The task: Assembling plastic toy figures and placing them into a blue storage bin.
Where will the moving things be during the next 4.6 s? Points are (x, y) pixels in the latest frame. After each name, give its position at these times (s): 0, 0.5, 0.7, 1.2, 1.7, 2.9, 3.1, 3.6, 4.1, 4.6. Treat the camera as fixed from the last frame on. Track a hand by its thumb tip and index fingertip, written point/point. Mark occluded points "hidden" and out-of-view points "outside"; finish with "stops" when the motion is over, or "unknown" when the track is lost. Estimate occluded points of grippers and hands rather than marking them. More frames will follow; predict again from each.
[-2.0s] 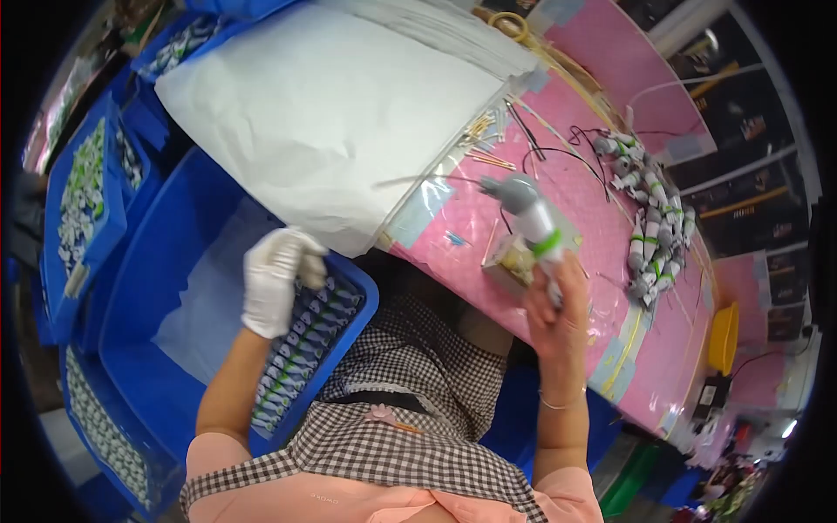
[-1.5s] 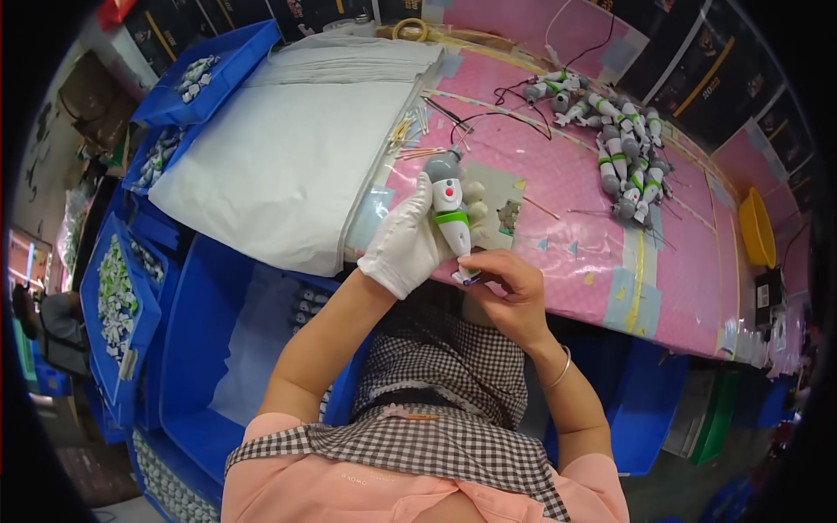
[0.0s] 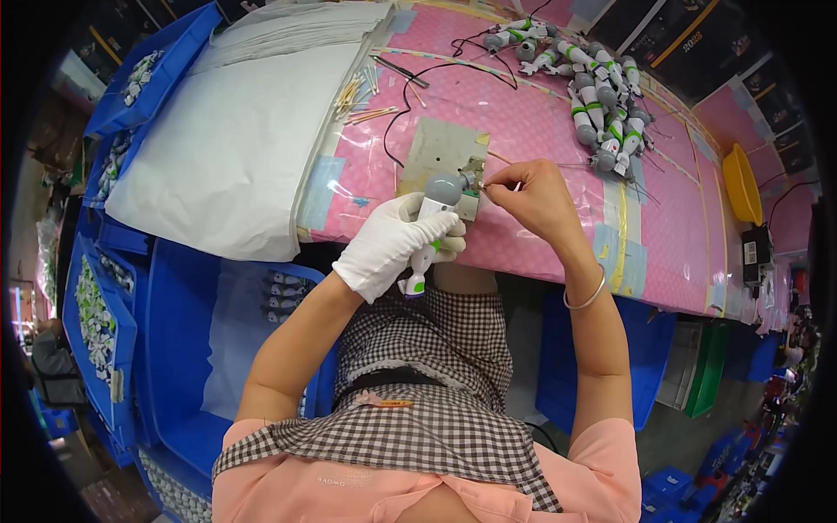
white and green toy leg: (432, 229) (427, 226) (383, 245) (198, 355) (251, 345) (232, 338) stops
white and green toy leg: hidden hidden hidden (293, 314) (293, 314) (288, 315) (272, 317) (278, 347) (291, 327) hidden
left hand: (448, 208)/(453, 213) (441, 215)/(445, 217) (428, 234)/(428, 225) (255, 322)/(254, 325) (292, 317)/(288, 325) (279, 307)/(280, 317) (272, 308)/(276, 315) (272, 339)/(276, 347) (288, 317)/(289, 326) (255, 195)/(246, 166)
right hand: (498, 188)/(495, 183) (502, 165)/(501, 176) (570, 128)/(577, 118) (618, 71)/(609, 66) (648, 78)/(633, 84) (606, 122)/(611, 111) (621, 124)/(622, 109) (603, 116)/(602, 101) (647, 136)/(647, 119) (596, 149)/(552, 153)

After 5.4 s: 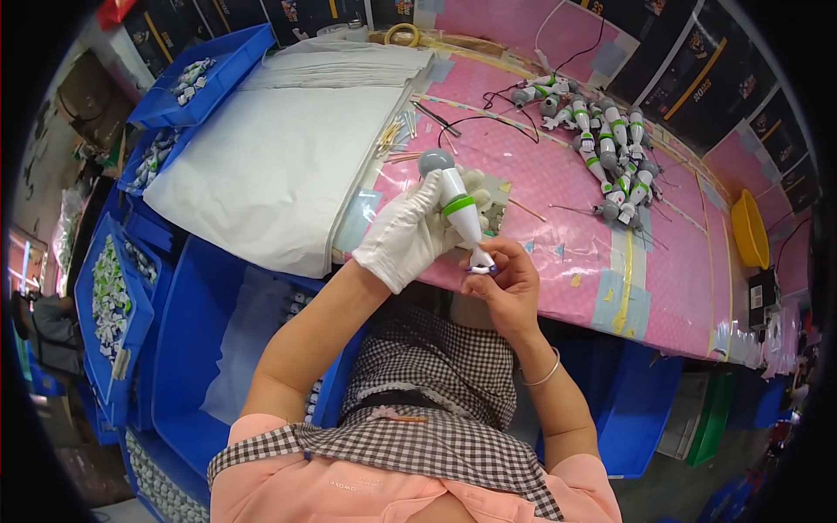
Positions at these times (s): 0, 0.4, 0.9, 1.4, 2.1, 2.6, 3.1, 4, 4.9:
white and green toy leg: (456, 209) (444, 239) (454, 298) (463, 266) (457, 264) (455, 265) (276, 329) hidden hidden
white and green toy leg: hidden hidden hidden hidden hidden hidden hidden (391, 215) (409, 204)
left hand: (431, 171)/(461, 172) (420, 184)/(470, 203) (468, 272)/(480, 284) (477, 247)/(483, 250) (473, 237)/(481, 243) (476, 238)/(479, 244) (263, 314)/(263, 320) (263, 284)/(281, 298) (370, 188)/(395, 183)
right hand: (476, 280)/(484, 237) (516, 238)/(506, 217) (551, 216)/(534, 211) (507, 223)/(505, 242) (505, 224)/(501, 246) (514, 222)/(511, 241) (659, 140)/(673, 132) (420, 232)/(425, 232) (473, 237)/(445, 224)

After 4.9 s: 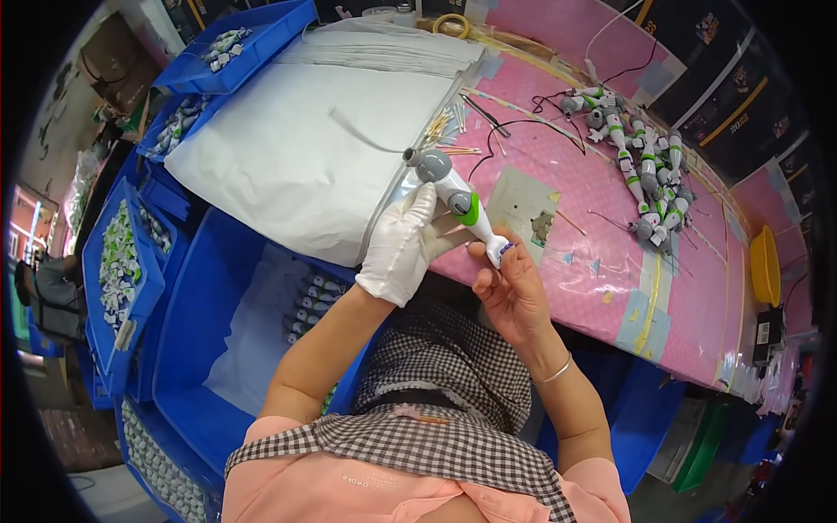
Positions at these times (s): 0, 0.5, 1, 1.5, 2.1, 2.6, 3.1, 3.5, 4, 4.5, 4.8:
white and green toy leg: (460, 203) (451, 198) (480, 244) stops
thin wooden swab stick: (572, 224) (572, 224) (583, 242) (505, 248) stops
left hand: (423, 182)/(447, 180) (455, 206)/(462, 203) (488, 256)/(478, 222) stops
right hand: (522, 246)/(493, 228) (504, 271)/(485, 261) (581, 241)/(578, 239) (508, 256)/(508, 243) (509, 256)/(508, 244) unknown

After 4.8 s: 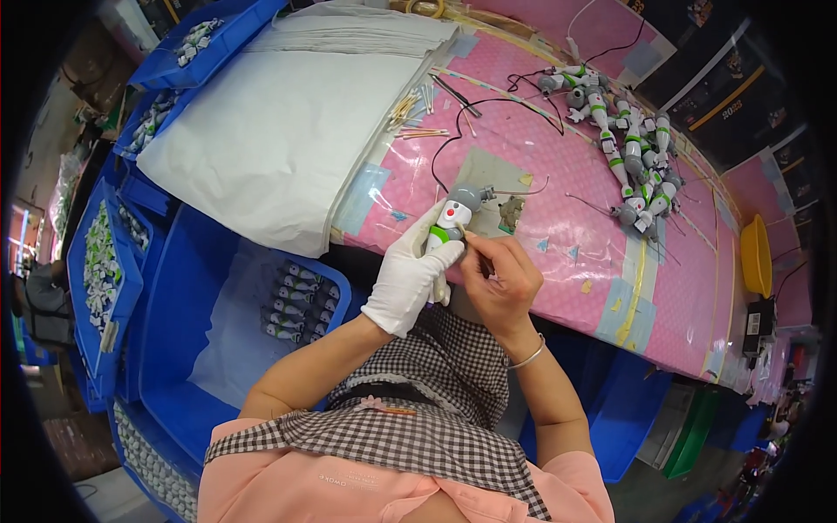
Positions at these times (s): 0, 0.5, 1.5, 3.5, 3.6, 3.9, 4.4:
white and green toy leg: (446, 230) (444, 229) (457, 297) (246, 320) (269, 360) (290, 336) hidden
white and green toy leg: hidden hidden hidden hidden hidden (696, 147) (467, 194)
thin wooden swab stick: (464, 233) (459, 235) (558, 222) stops
left hand: (457, 245)/(445, 206) (451, 243)/(441, 208) (471, 303)/(470, 294) (243, 303)/(242, 309) (265, 345)/(269, 353) (289, 329)/(284, 338) (304, 205)/(319, 204)
right hand: (474, 246)/(474, 232) (480, 244)/(481, 233) (527, 230)/(520, 228) (641, 171)/(646, 155) (630, 153)/(635, 148) (708, 167)/(699, 162) (500, 201)/(467, 205)

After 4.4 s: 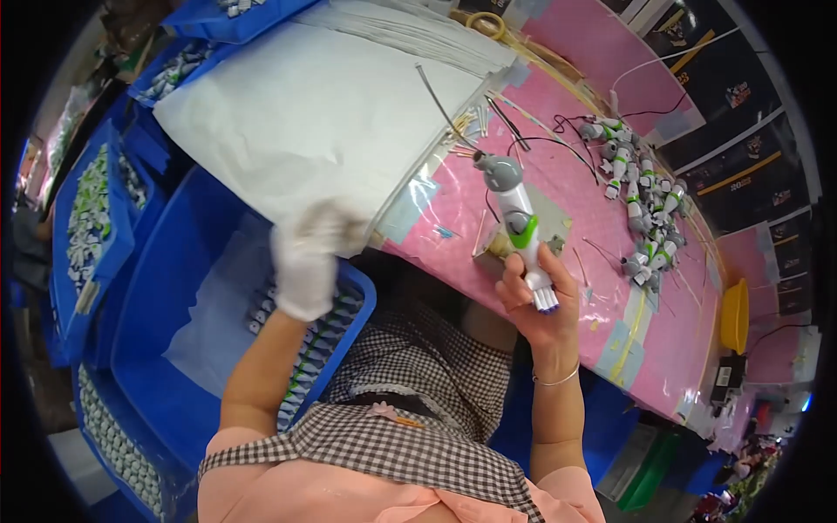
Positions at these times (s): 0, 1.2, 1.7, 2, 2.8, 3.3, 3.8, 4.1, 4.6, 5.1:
white and green toy leg: (519, 229) (518, 329) (518, 292) (516, 288) (528, 291) (525, 291) (532, 288) (220, 279) (230, 400) (220, 407)
left hand: (355, 206)/(365, 207) (499, 275)/(513, 303) (523, 276)/(516, 275) (526, 265)/(523, 272) (522, 263)/(520, 271) (523, 269)/(519, 275) (494, 261)/(495, 259) (232, 266)/(226, 272) (236, 392)/(228, 398) (243, 346)/(239, 344)
right hand: (548, 241)/(518, 239) (581, 249)/(566, 235) (552, 261)/(550, 256) (548, 261)/(546, 263) (547, 255)/(548, 266) (548, 255)/(545, 265) (617, 252)/(612, 245) (640, 258)/(635, 236) (686, 208)/(689, 198) (629, 209)/(641, 194)

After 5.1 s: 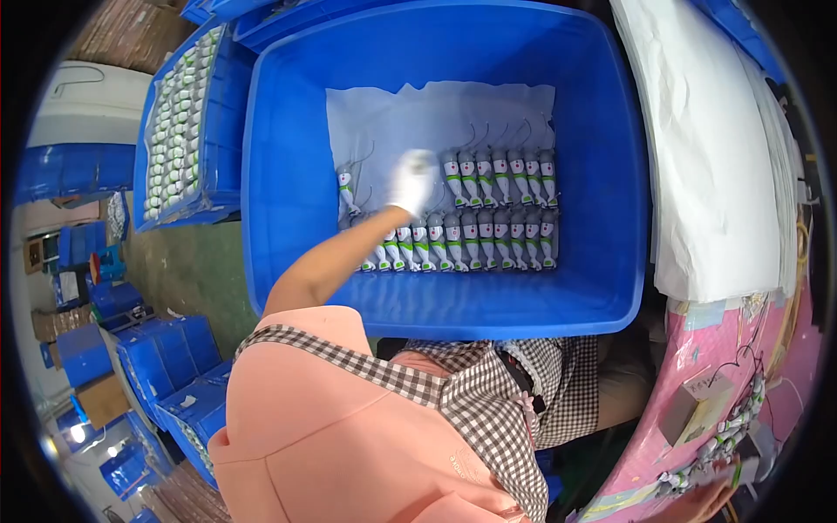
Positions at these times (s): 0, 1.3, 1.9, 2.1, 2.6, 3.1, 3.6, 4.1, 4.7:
white and green toy leg: hidden (705, 396) (704, 403) (706, 395) (683, 410) (637, 425) (668, 408) (673, 429) (424, 177)
thin wooden swab stick: (678, 446) (678, 446) (695, 420) (706, 429) hidden hidden hidden hidden hidden
left hand: (438, 172)/(435, 166) (715, 396)/(720, 382) (723, 394)/(722, 384) (729, 385)/(726, 377) (722, 383)/(704, 427) (650, 449)/(641, 436) (686, 434)/(677, 425) (678, 444)/(673, 435) (437, 165)/(425, 168)
right hand: (729, 474)/(735, 473) (665, 442)/(673, 434) (694, 435)/(697, 437) (693, 441)/(697, 442) (699, 444)/(700, 426) (689, 446)/(690, 435) (686, 425)/(676, 424) (691, 435)/(681, 434) (710, 464)/(706, 457)

